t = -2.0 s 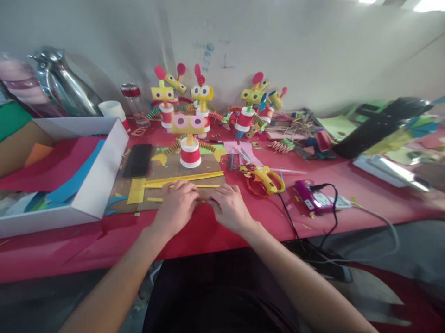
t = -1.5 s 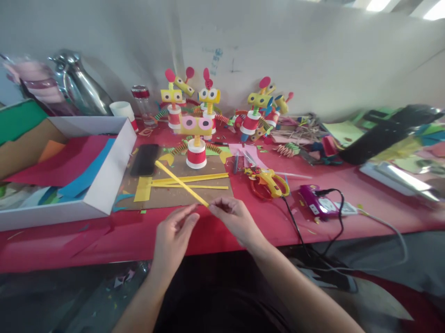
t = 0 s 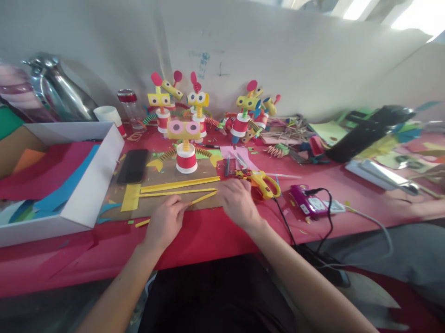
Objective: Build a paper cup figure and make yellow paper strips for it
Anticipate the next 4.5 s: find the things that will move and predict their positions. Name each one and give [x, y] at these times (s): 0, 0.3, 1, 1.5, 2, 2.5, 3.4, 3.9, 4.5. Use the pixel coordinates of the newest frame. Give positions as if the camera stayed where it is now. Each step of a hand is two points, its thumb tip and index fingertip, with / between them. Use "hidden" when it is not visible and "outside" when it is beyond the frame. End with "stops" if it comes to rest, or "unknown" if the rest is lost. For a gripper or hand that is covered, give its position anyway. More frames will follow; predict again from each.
yellow hot glue gun: [258, 179] [258, 179] [254, 175] [233, 205] [223, 204] [222, 203] [230, 198] [238, 191] [251, 185]
right hand: [223, 191]/[216, 190] [256, 183]/[263, 177] [260, 180]/[262, 180] [229, 216]/[231, 219] [220, 215]/[224, 217] [219, 214]/[221, 210] [227, 207]/[230, 202] [233, 201]/[238, 200] [246, 192]/[253, 197]

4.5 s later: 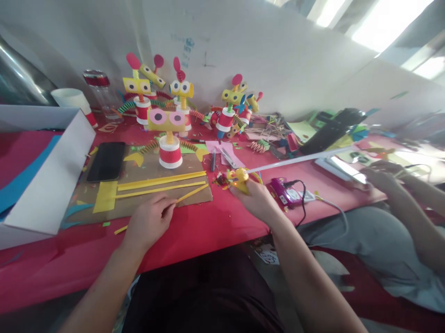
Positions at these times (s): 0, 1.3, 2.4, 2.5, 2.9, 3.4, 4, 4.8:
yellow paper strip: [167, 205] [190, 168] [188, 171] [188, 170] [186, 169] stops
yellow hot glue gun: [236, 179] [249, 163] stops
left hand: [173, 203]/[177, 202] [182, 172]/[185, 174] [179, 174]/[181, 178] [179, 174]/[181, 177] [177, 173]/[180, 176] [168, 171]/[173, 171] [165, 170]/[173, 169] [175, 172]/[176, 177]
right hand: [232, 186]/[238, 191] [189, 170]/[188, 171] [196, 168]/[196, 167] [196, 167]/[197, 167] [200, 162]/[201, 164] [209, 156]/[212, 153] [211, 155]/[211, 151] [212, 154]/[212, 147]

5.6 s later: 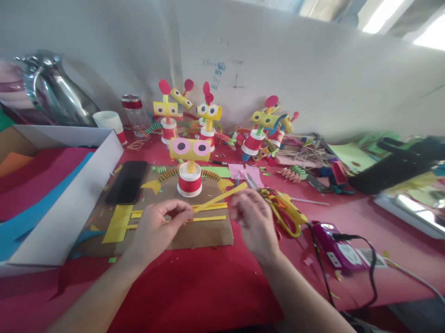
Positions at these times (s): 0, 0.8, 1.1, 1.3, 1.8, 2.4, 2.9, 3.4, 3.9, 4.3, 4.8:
yellow paper strip: [203, 206] [254, 192] [265, 192] [264, 192] [269, 197] [303, 193] [252, 153] [195, 227] [314, 153] [314, 163] [330, 130]
yellow paper strip: [193, 220] [193, 220] [193, 220] [193, 220] [193, 220] [193, 220] [189, 226] [183, 214] [279, 154] [286, 160] [295, 129]
left hand: [193, 210]/[194, 215] [193, 212]/[197, 216] [194, 216]/[201, 220] [195, 218]/[200, 222] [195, 215]/[198, 223] [188, 213]/[192, 221] [181, 221]/[188, 226] [174, 205]/[182, 209] [127, 210]/[141, 210] [215, 261]/[207, 263] [184, 236]/[192, 242]
right hand: [243, 194]/[239, 196] [262, 188]/[264, 196] [275, 189]/[273, 192] [272, 190]/[266, 188] [244, 196]/[241, 198] [270, 187]/[266, 196] [230, 201]/[224, 211] [219, 223]/[209, 224] [258, 186]/[258, 190] [266, 185]/[264, 194] [266, 163]/[261, 168]

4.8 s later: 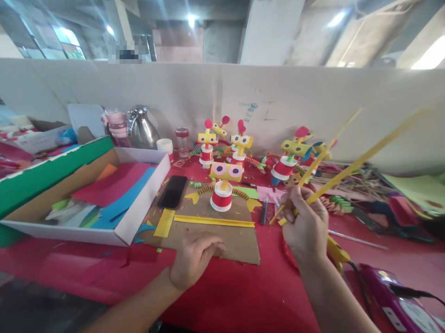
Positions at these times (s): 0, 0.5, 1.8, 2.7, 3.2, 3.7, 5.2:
yellow paper strip: [351, 168] [243, 204] [257, 202] [267, 188] [240, 207] [244, 190] [246, 185]
yellow paper strip: [314, 166] [221, 229] [188, 195] [197, 194] [213, 205] [224, 210] [196, 189]
left hand: [219, 240]/[225, 247] [230, 234]/[234, 237] [196, 193]/[194, 194] [205, 196]/[215, 203] [221, 211]/[221, 215] [226, 222]/[229, 221] [227, 217]/[230, 217]
right hand: [293, 190]/[289, 193] [230, 243]/[235, 255] [225, 229]/[229, 243] [235, 222]/[235, 231] [233, 233]/[231, 239] [234, 230]/[234, 236] [236, 225]/[237, 232]

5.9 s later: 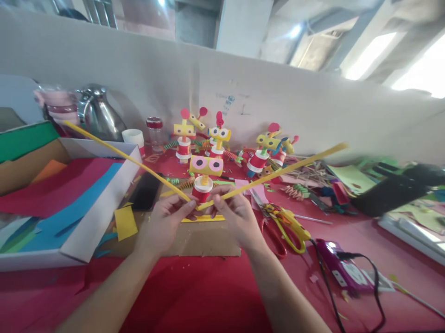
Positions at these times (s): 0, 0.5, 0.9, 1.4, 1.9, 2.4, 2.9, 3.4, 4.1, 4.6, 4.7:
yellow paper strip: [271, 176] [276, 183] [256, 171] [142, 90] [100, 89] [114, 81] [82, 71] [93, 82] [103, 63] [150, 97] [153, 103]
yellow paper strip: [132, 161] [146, 174] [145, 184] [70, 201] [49, 207] [57, 202] [40, 207] [68, 198] [57, 204] [69, 203] [72, 203]
paper cup figure with pink eyes: [203, 184] [203, 184] [203, 184] [203, 184] [203, 184] [203, 184] [179, 177] [192, 171] [211, 162] [209, 168] [210, 167]
left hand: [196, 202]/[196, 201] [206, 213]/[205, 208] [207, 214]/[206, 207] [152, 178]/[140, 173] [133, 174]/[123, 173] [142, 176]/[131, 174] [133, 174]/[122, 174] [139, 174]/[126, 175] [142, 175]/[131, 176] [156, 180]/[146, 179] [156, 180]/[148, 179]
right hand: [216, 195]/[213, 197] [209, 208]/[213, 204] [213, 205]/[216, 202] [220, 194]/[229, 178] [199, 198]/[211, 176] [206, 189]/[206, 188] [169, 172]/[185, 181] unknown

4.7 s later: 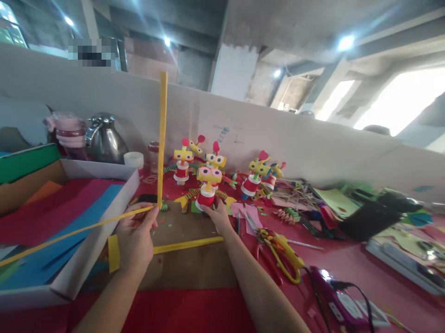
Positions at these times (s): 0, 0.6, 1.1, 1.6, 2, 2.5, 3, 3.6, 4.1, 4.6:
yellow paper strip: [162, 139] [167, 144] [173, 150] [247, 204] [252, 205] [243, 194] [249, 193] [243, 194] [248, 186] [213, 167]
yellow paper strip: [78, 232] [71, 233] [91, 228] [143, 221] [163, 207] [167, 213] [163, 215] [169, 211] [161, 216] [135, 235]
left hand: [159, 207]/[151, 206] [161, 207]/[153, 207] [166, 209]/[160, 209] [205, 239]/[203, 237] [214, 235]/[208, 231] [216, 242]/[209, 233] [216, 239]/[209, 233] [213, 240]/[210, 235] [214, 240]/[210, 235] [201, 233]/[197, 228]
right hand: [202, 204]/[208, 195] [200, 208]/[206, 197] [224, 216]/[223, 218] [209, 239]/[208, 241] [217, 234]/[214, 237] [216, 237]/[214, 246] [216, 240]/[213, 243] [216, 241]/[215, 247] [216, 241]/[214, 243] [205, 231]/[202, 232]

